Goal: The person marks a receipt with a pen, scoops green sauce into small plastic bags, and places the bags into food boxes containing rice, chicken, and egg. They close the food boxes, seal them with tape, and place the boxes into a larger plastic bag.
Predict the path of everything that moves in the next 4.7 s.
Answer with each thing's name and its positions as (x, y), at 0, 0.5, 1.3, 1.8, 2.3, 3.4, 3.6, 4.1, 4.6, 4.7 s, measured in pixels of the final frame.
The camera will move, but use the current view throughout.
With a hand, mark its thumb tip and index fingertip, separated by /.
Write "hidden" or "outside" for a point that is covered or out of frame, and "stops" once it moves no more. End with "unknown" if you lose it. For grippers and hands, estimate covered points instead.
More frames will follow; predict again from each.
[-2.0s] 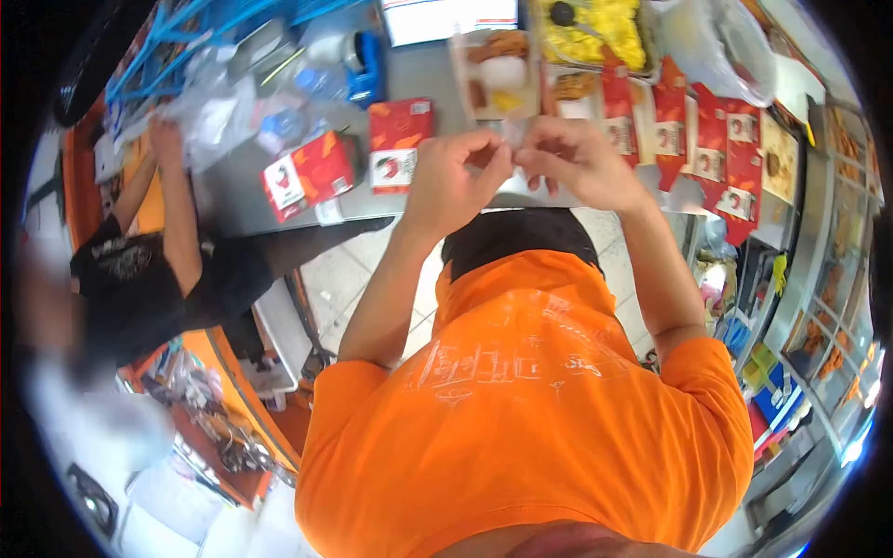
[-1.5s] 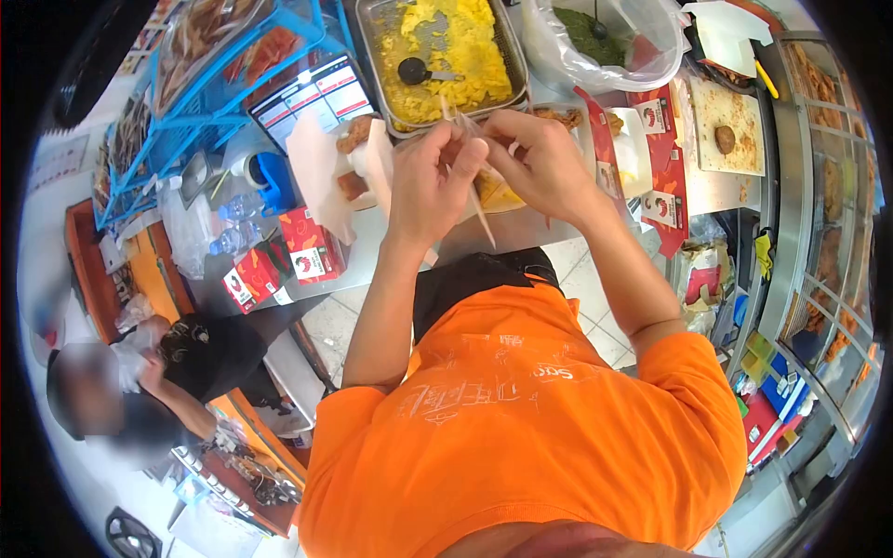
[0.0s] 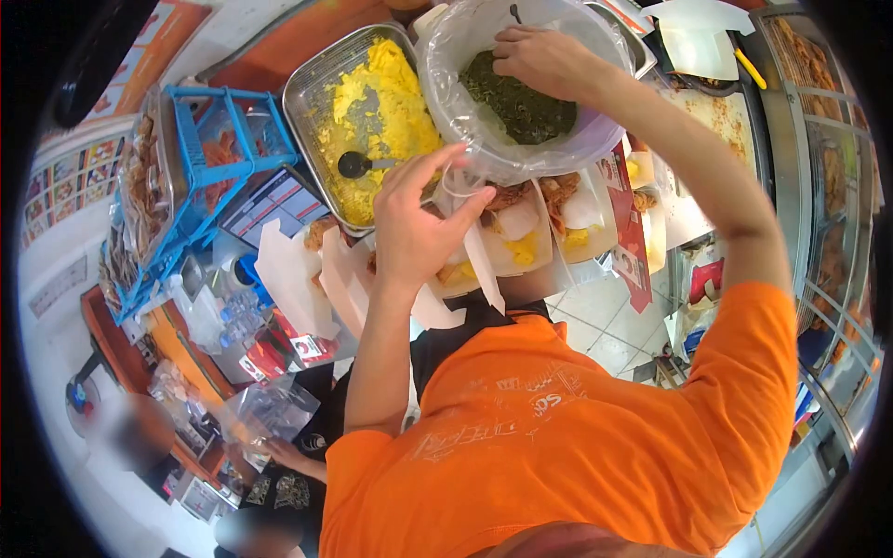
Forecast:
small clear plastic sauce bag: (462, 179) (487, 181) (477, 143) (474, 138) (472, 76) (535, 73) (529, 82) (494, 226) (379, 349) (350, 361)
black sauce spoon: (515, 20) (513, 70) (540, 77) (539, 65) (537, 52) hidden hidden hidden hidden hidden
left hand: (489, 193)/(464, 147) (507, 202)/(491, 154) (508, 163)/(480, 122) (503, 149)/(480, 119) (504, 88)/(467, 51) (550, 81)/(527, 21) (532, 70)/(497, 11) (461, 224)/(466, 210) (368, 357)/(366, 345) (342, 362)/(339, 354)
right hand: (507, 69)/(512, 66) (537, 70)/(538, 69) (582, 79)/(575, 87) (516, 99)/(516, 96) (577, 61)/(572, 77) (565, 78)/(558, 59) (562, 65)/(556, 57) (514, 197)/(513, 192) (387, 334)/(388, 331) (350, 349)/(347, 343)

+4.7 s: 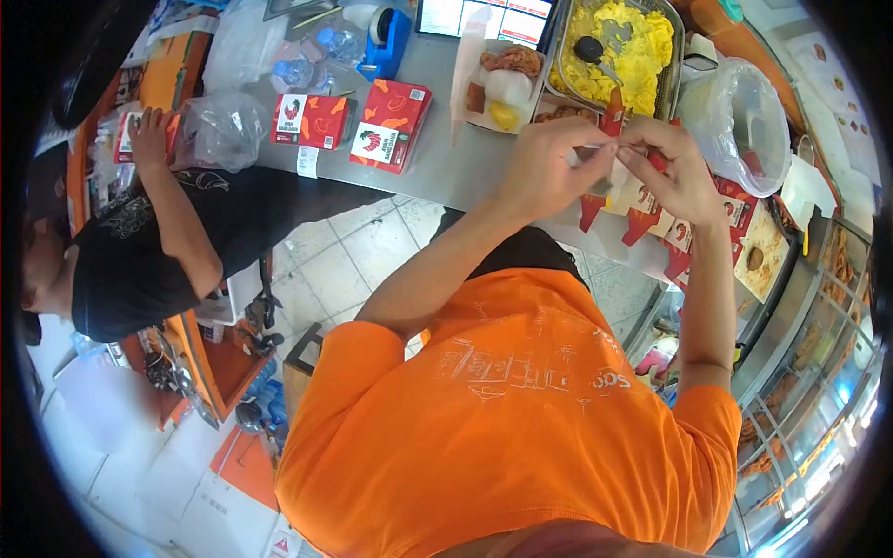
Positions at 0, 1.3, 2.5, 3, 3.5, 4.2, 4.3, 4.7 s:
red cardboard food box: (498, 86) (439, 165) (449, 171) (447, 177) (450, 175) (430, 192) (426, 190) (404, 185)
left hand: (610, 150)/(611, 142) (392, 170)/(386, 151) (410, 155)/(409, 153) (429, 182)/(426, 163) (433, 200)/(453, 167) (413, 213)/(431, 176) (411, 212)/(428, 175) (391, 214)/(403, 174)
right hand: (623, 147)/(621, 142) (469, 178)/(477, 155) (488, 160)/(498, 156) (474, 190)/(478, 159) (491, 198)/(462, 169) (390, 89)/(399, 62) (386, 90)/(398, 63) (379, 77)/(396, 56)

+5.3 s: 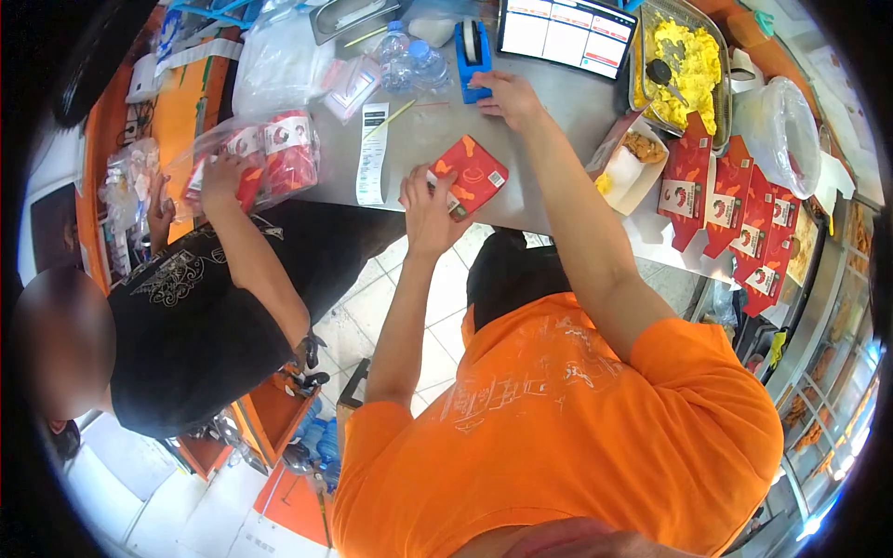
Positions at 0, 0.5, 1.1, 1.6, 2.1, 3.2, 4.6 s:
red cardboard food box: (466, 177) (464, 185) (461, 178) (454, 178) (458, 183) (448, 181) (443, 158)
left hand: (471, 208)/(453, 169) (488, 136)/(474, 93) (486, 194)/(470, 143) (476, 204)/(474, 174) (476, 209)/(480, 181) (469, 204)/(466, 201) (568, 200)/(556, 157)
right hand: (473, 78)/(471, 80) (480, 94)/(480, 93) (504, 140)/(497, 125) (490, 199)/(507, 146) (492, 186)/(497, 114) (489, 197)/(507, 139) (610, 210)/(616, 208)

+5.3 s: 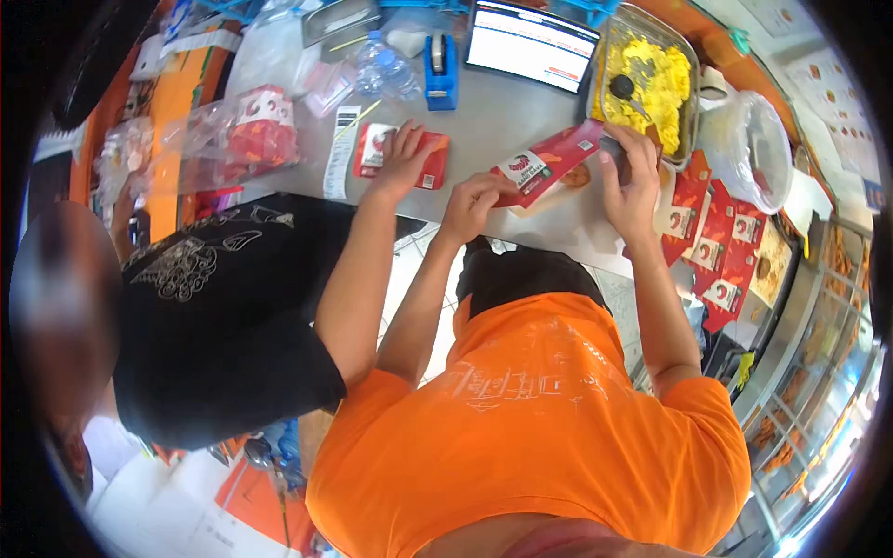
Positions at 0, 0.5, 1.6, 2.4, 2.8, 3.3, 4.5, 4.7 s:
red cardboard food box: (551, 170) (530, 168) (544, 169) stops
small clear plastic sauce bag: hidden hidden (482, 149) (540, 162) (534, 171) (524, 175) (566, 161) (543, 147)
left hand: (497, 191)/(511, 182) (476, 120)/(460, 101) (467, 156)/(456, 130) (521, 153)/(507, 155) (519, 172)/(523, 176) (518, 185)/(511, 188) (540, 184)/(529, 140) (519, 163)/(526, 149)
right hand: (599, 152)/(603, 132) (531, 128)/(537, 103) (493, 145)/(488, 124) (536, 172)/(550, 178) (527, 179)/(538, 184) (529, 180)/(534, 178) (561, 156)/(563, 152) (573, 150)/(573, 151)

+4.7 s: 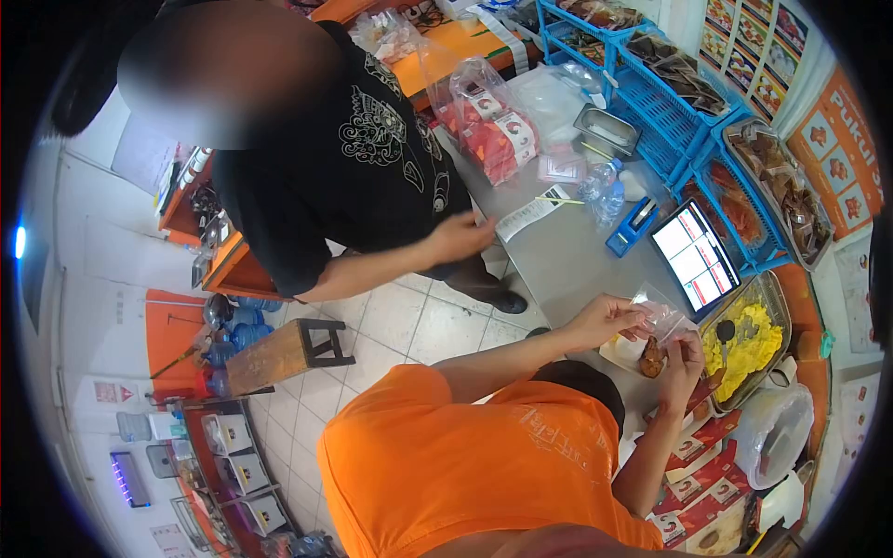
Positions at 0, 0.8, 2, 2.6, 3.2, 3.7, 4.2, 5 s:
small clear plastic sauce bag: (660, 319) (658, 325) hidden hidden hidden (716, 409) (690, 445) (676, 435)
left hand: (642, 316)/(650, 313) (412, 287)/(420, 288) (432, 312)/(435, 316) (527, 281)/(553, 279) (540, 269)/(563, 269) (664, 244)/(659, 236) (659, 274)/(673, 246) (662, 281)/(668, 266)
right hand: (673, 336)/(673, 337) (673, 332)/(669, 312) (708, 298)/(723, 259) (710, 289)/(725, 252) (709, 303)/(720, 269) (715, 426)/(737, 398) (695, 456)/(699, 456) (686, 445)/(691, 435)

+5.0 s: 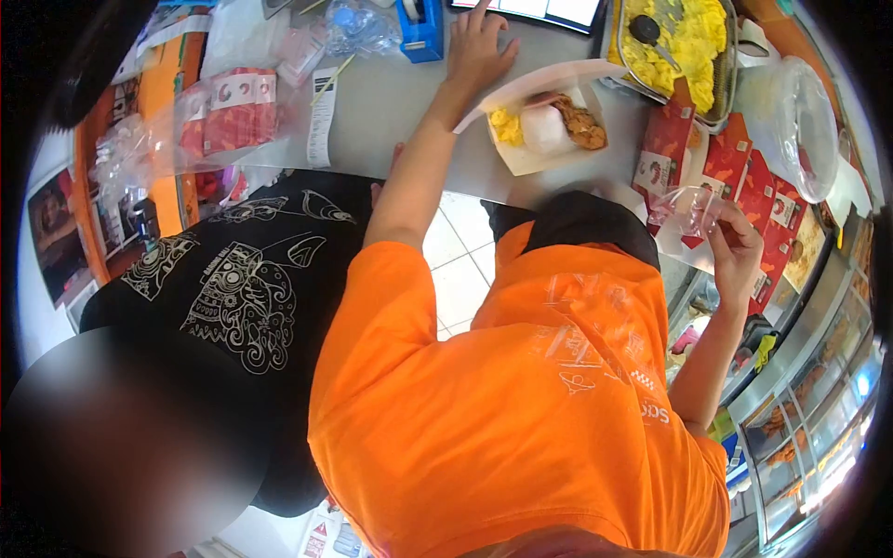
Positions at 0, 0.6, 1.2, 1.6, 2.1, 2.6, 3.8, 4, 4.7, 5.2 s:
small clear plastic sauce bag: (687, 212) (681, 205) (679, 199) (675, 199) (669, 194) (667, 191) (701, 194) (711, 181) (747, 154) (775, 158)
left hand: (515, 41)/(504, 21) (511, 35)/(496, 23) (514, 29)/(499, 14) (524, 42)/(511, 31) (524, 42)/(510, 30) (514, 30)/(501, 18) (691, 160)/(688, 113) (691, 156)/(689, 110) (759, 181)/(750, 130) (777, 186)/(780, 135)
right hand: (707, 218)/(705, 204) (704, 209)/(701, 195) (700, 203)/(697, 191) (695, 200)/(692, 188) (690, 196)/(688, 185) (689, 197)/(685, 183) (717, 201)/(717, 182) (724, 202)/(727, 175) (808, 121)/(807, 108) (777, 107)/(775, 104)

